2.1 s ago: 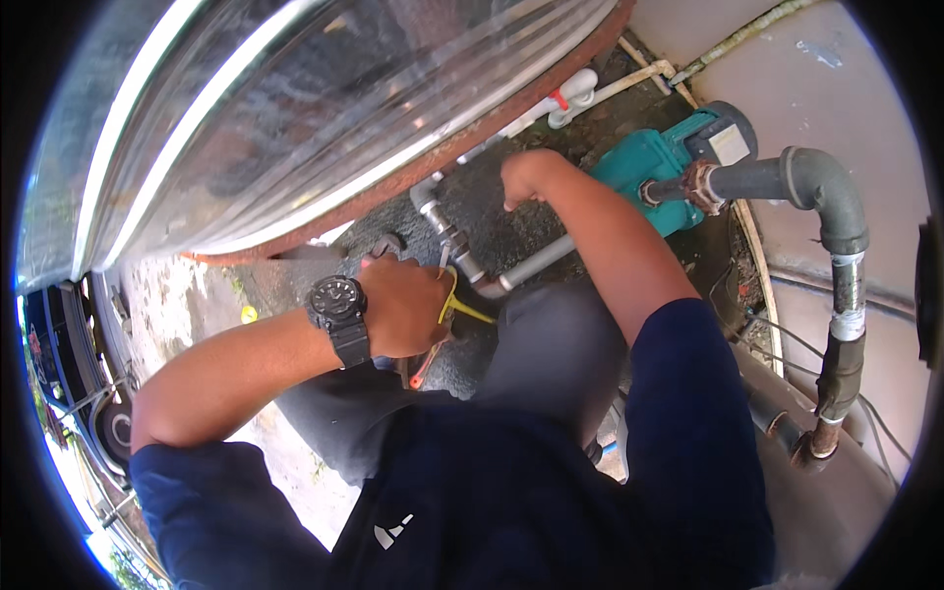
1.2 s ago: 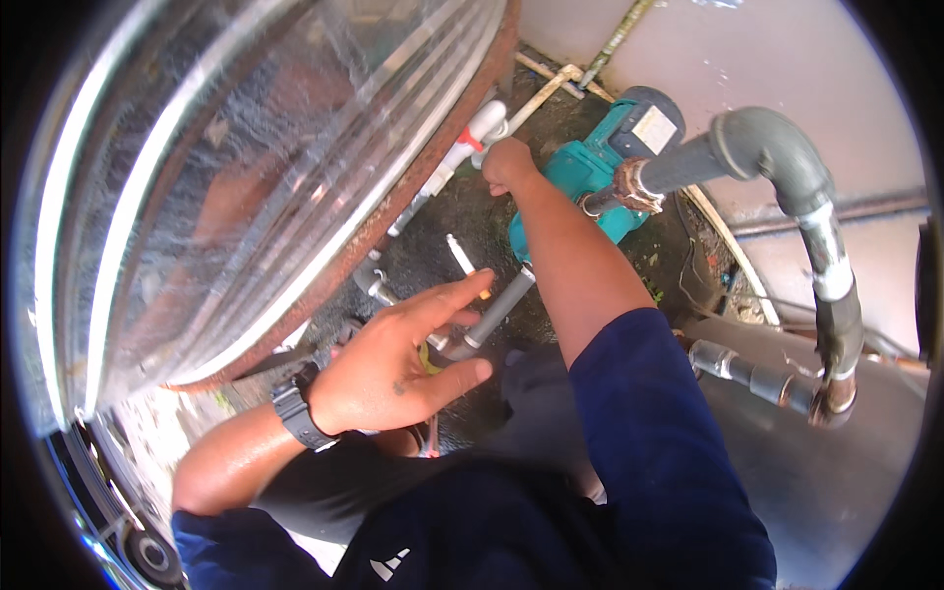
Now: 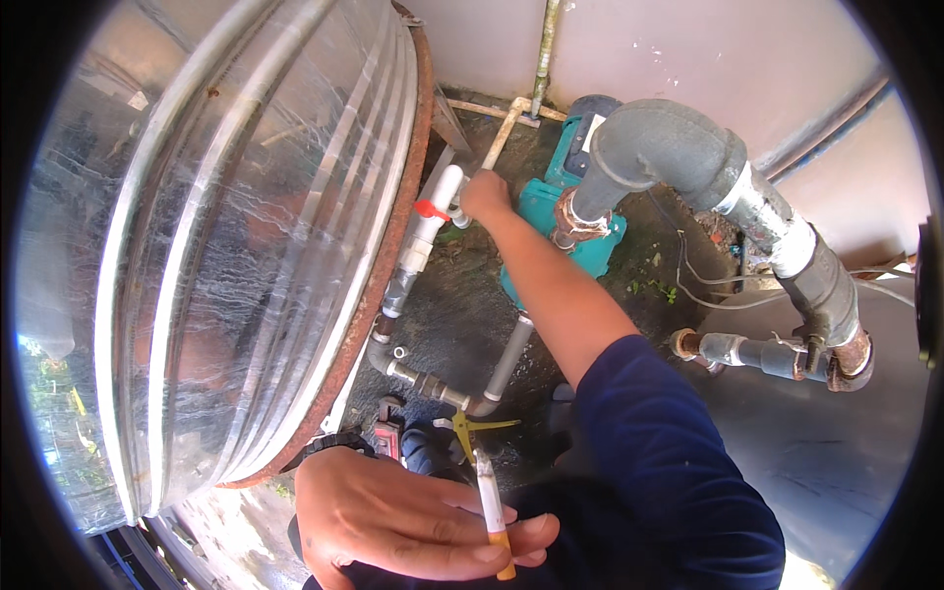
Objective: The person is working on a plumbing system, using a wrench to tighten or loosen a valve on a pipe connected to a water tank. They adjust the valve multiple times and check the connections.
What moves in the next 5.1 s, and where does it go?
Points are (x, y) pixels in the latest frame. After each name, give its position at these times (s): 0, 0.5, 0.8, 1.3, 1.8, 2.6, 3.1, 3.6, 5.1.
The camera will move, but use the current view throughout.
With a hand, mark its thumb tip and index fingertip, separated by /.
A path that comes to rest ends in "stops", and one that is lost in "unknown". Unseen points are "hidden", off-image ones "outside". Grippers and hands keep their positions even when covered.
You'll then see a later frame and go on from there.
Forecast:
white cigarette with orange filter: (494, 516) (497, 540) (494, 551) (420, 571) (409, 551) (468, 230) (526, 147) (547, 132) hidden
left hand: outside/(507, 547) outside outside outside outside (517, 315)/(486, 225) (545, 177)/(542, 162) (550, 159)/(526, 149) (506, 263)/(491, 248)
right hand: (469, 187)/(473, 184) (467, 191)/(472, 191) (468, 215)/(474, 214) (523, 356)/(523, 345) (529, 372)/(544, 351) (614, 202)/(623, 218) (579, 166)/(576, 170) (564, 156)/(560, 154) (597, 125)/(608, 128)

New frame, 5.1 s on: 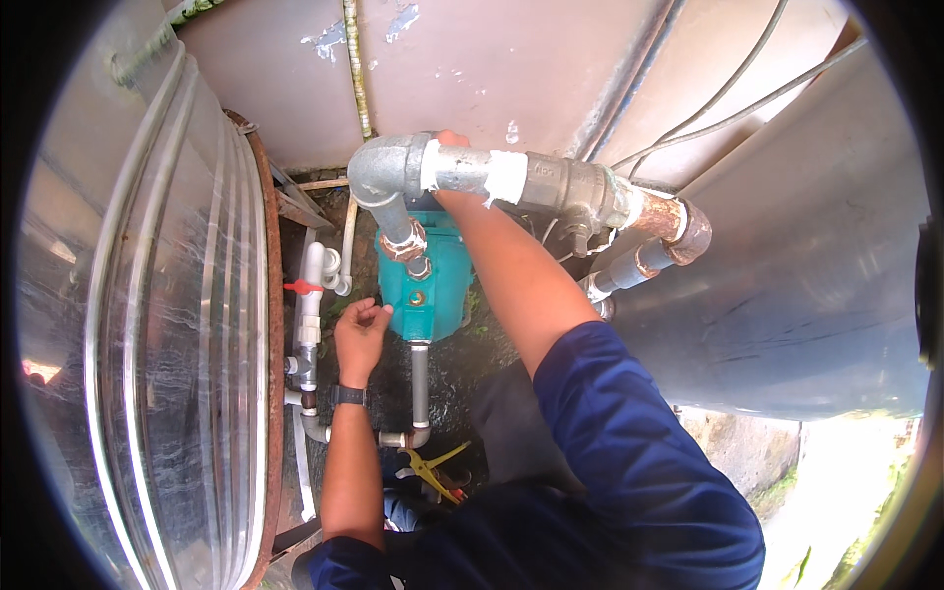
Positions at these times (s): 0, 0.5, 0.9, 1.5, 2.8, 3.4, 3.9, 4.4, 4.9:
left hand: (388, 309)/(372, 302) (368, 304)/(362, 302) (347, 280)/(335, 283) (343, 281)/(343, 290) (339, 286)/(329, 288) (340, 283)/(330, 282) (341, 282)/(331, 289) stops
right hand: (420, 160)/(430, 158) (399, 147)/(407, 145) (342, 217)/(338, 216) (351, 261)/(330, 255) (340, 268)/(311, 255) (338, 261)/(314, 250) stops

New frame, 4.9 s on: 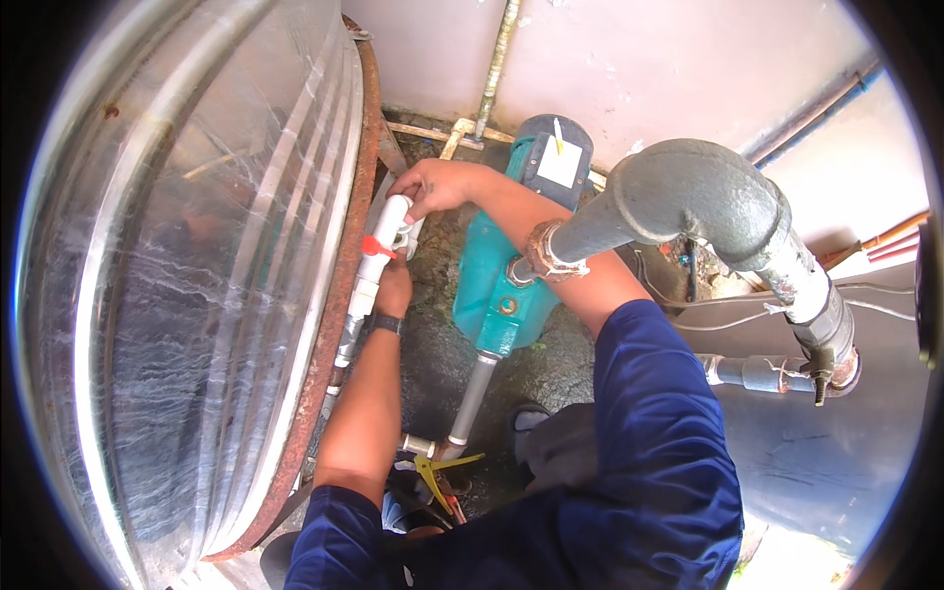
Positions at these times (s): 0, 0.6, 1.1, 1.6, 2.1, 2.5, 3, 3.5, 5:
left hand: (402, 247)/(395, 250) (404, 248)/(393, 252) (404, 248)/(394, 252) (405, 248)/(393, 246) (406, 241)/(398, 254) (414, 257)/(403, 254) (435, 309)/(424, 297) (443, 323)/(425, 316) (407, 238)/(393, 249)

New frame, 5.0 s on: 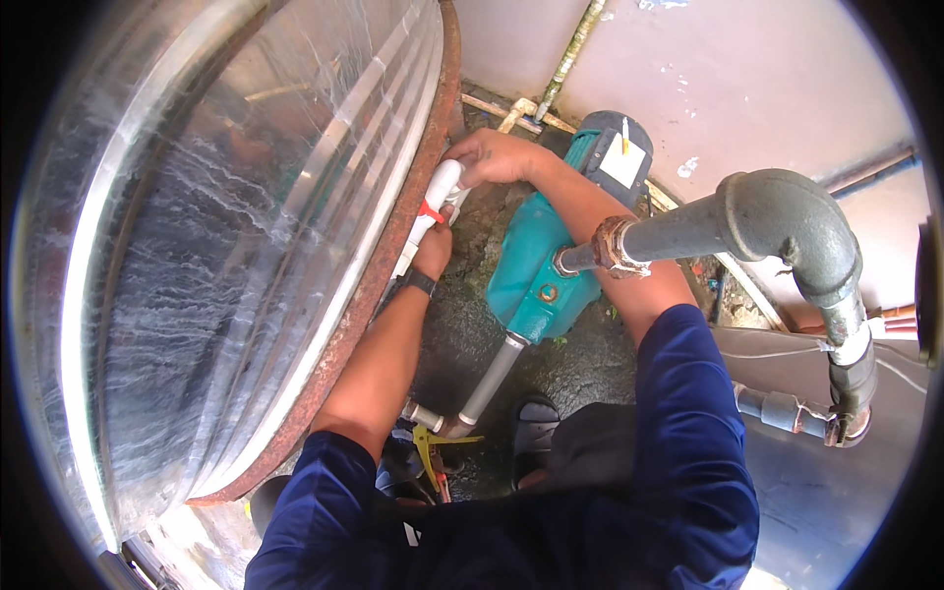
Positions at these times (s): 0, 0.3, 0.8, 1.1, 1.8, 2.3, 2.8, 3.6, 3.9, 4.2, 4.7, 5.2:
left hand: (449, 206)/(432, 215) (442, 208)/(431, 215) (439, 203)/(441, 205) (438, 204)/(444, 202) (437, 203)/(446, 201) (437, 199)/(446, 195) (443, 206)/(444, 193) (437, 199)/(447, 194) (436, 198)/(447, 194) (436, 198)/(444, 195) (448, 212)/(430, 215) (464, 258)/(435, 235)

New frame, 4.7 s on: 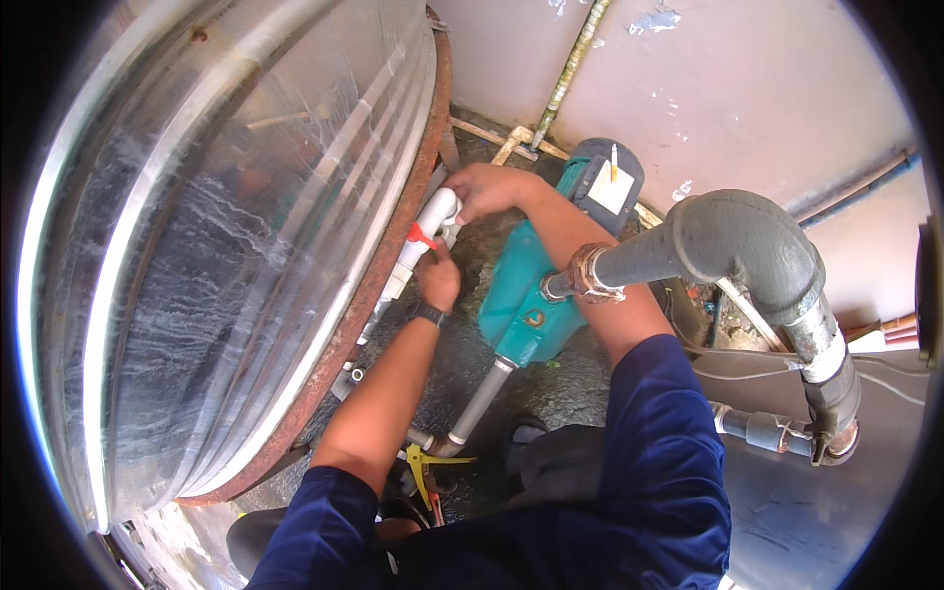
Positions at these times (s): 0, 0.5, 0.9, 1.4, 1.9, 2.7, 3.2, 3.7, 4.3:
left hand: (445, 238)/(428, 240) (460, 283)/(433, 260) (471, 313)/(454, 289) stops
right hand: (462, 221)/(445, 202) (464, 222)/(440, 197) (464, 224)/(445, 198) (466, 224)/(445, 196) (465, 223)/(445, 198) (470, 225)/(453, 196) (472, 225)/(465, 199) stops

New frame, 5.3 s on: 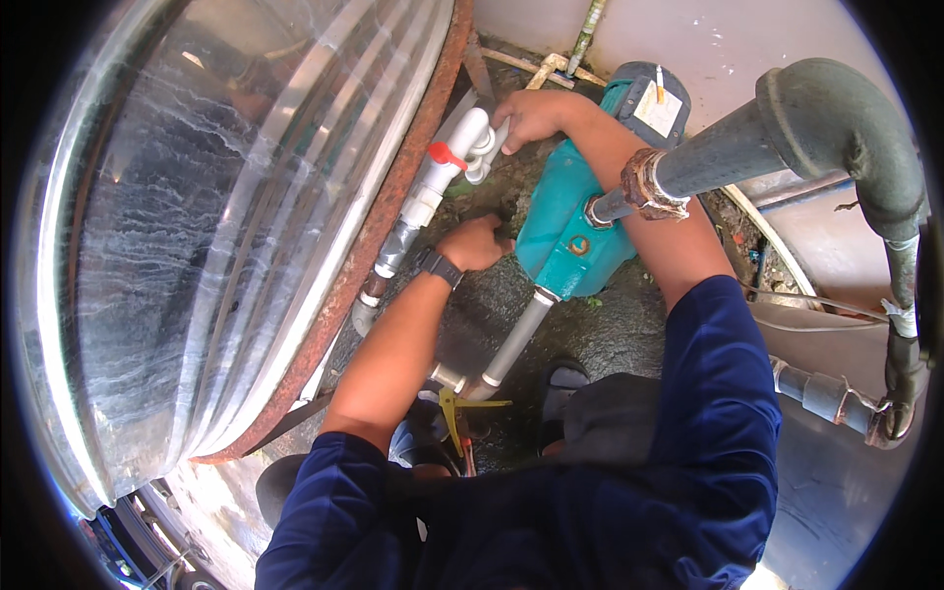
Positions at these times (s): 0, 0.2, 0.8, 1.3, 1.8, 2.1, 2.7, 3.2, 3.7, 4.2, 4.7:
right hand: (507, 151)/(498, 129) (508, 151)/(499, 126) (508, 153)/(500, 127) (511, 151)/(498, 127) (512, 154)/(502, 128) (513, 150)/(499, 126) (511, 149)/(510, 130) stops

